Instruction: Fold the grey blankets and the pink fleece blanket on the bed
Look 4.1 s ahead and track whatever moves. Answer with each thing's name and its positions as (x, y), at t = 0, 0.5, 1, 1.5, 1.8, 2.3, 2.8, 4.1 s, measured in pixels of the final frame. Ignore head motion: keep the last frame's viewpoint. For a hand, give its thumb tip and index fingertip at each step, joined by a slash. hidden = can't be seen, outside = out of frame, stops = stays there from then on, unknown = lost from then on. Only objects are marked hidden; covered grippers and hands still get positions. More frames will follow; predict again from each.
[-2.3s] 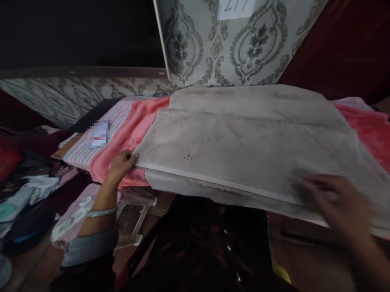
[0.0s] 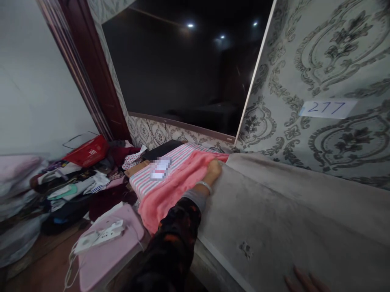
small grey fleece blanket: (292, 231) (360, 268) (360, 268) (360, 268) (360, 268) outside outside outside
left hand: (220, 165)/(220, 165) (238, 172)/(237, 163) unknown

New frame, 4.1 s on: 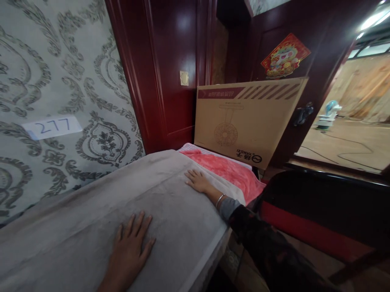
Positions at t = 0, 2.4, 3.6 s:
left hand: (150, 237)/(149, 217) (106, 238)/(97, 217) unknown
right hand: (187, 182)/(186, 174) (173, 195)/(172, 185) (191, 175)/(190, 170)

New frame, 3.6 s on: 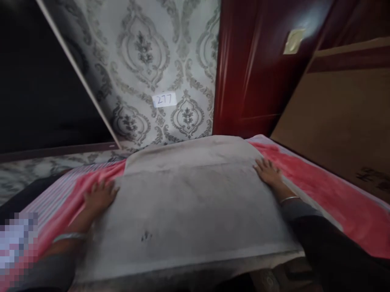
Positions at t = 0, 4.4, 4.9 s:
small grey fleece blanket: (192, 211) (201, 220) (208, 213)

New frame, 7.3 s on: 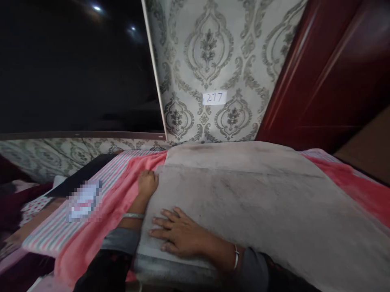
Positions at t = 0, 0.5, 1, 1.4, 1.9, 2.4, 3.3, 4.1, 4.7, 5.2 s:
small grey fleece blanket: (238, 215) (248, 217) (283, 231) (279, 222) (280, 218) (280, 218) (268, 216) (267, 212) (268, 213) (238, 210)
left hand: (157, 174)/(154, 175) (150, 188)/(149, 190) (183, 173)/(183, 162) (271, 215)/(265, 204) (218, 204)/(216, 192) (211, 201)/(204, 189) (215, 207)/(207, 187) (215, 214)/(206, 191) (223, 233)/(223, 202) (168, 217)/(168, 201)
right hand: (159, 252)/(148, 236) (223, 230)/(213, 219) (253, 206)/(243, 200) (271, 206)/(256, 212) (274, 205)/(264, 189) (273, 205)/(262, 192) (256, 202)/(253, 183) (225, 176)/(221, 167) (237, 163)/(237, 160) (196, 172)/(194, 163)

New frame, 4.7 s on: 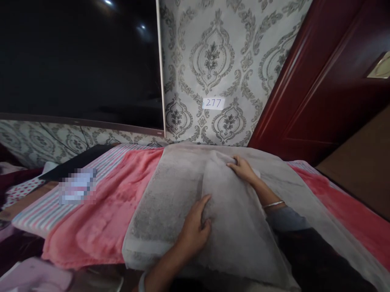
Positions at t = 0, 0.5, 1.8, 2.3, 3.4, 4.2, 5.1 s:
small grey fleece blanket: (250, 211) (224, 207) (216, 199) (216, 201) (204, 198) stops
left hand: (207, 223)/(210, 197) (159, 207)/(160, 193) (219, 175)/(217, 167) (219, 174)/(218, 167) (191, 174)/(192, 173) (188, 175)/(189, 172) (217, 181)/(220, 172)
right hand: (228, 164)/(228, 162) (189, 170)/(189, 161) (259, 212)/(257, 197) (290, 214)/(281, 206) (183, 225)/(180, 199) (175, 240)/(173, 231) (195, 228)/(192, 205)

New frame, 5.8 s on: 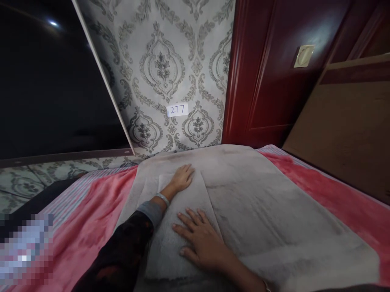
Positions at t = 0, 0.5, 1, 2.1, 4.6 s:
small grey fleece blanket: (183, 217) (183, 217) (183, 217) (183, 217) (183, 231)
left hand: (193, 178)/(196, 173) (198, 184)/(202, 179) (178, 185)/(177, 177) (160, 291)/(166, 259) unknown
right hand: (178, 257)/(171, 228) (180, 255)/(173, 229) (184, 251)/(175, 229) (211, 236)/(205, 219) (222, 228)/(218, 216)

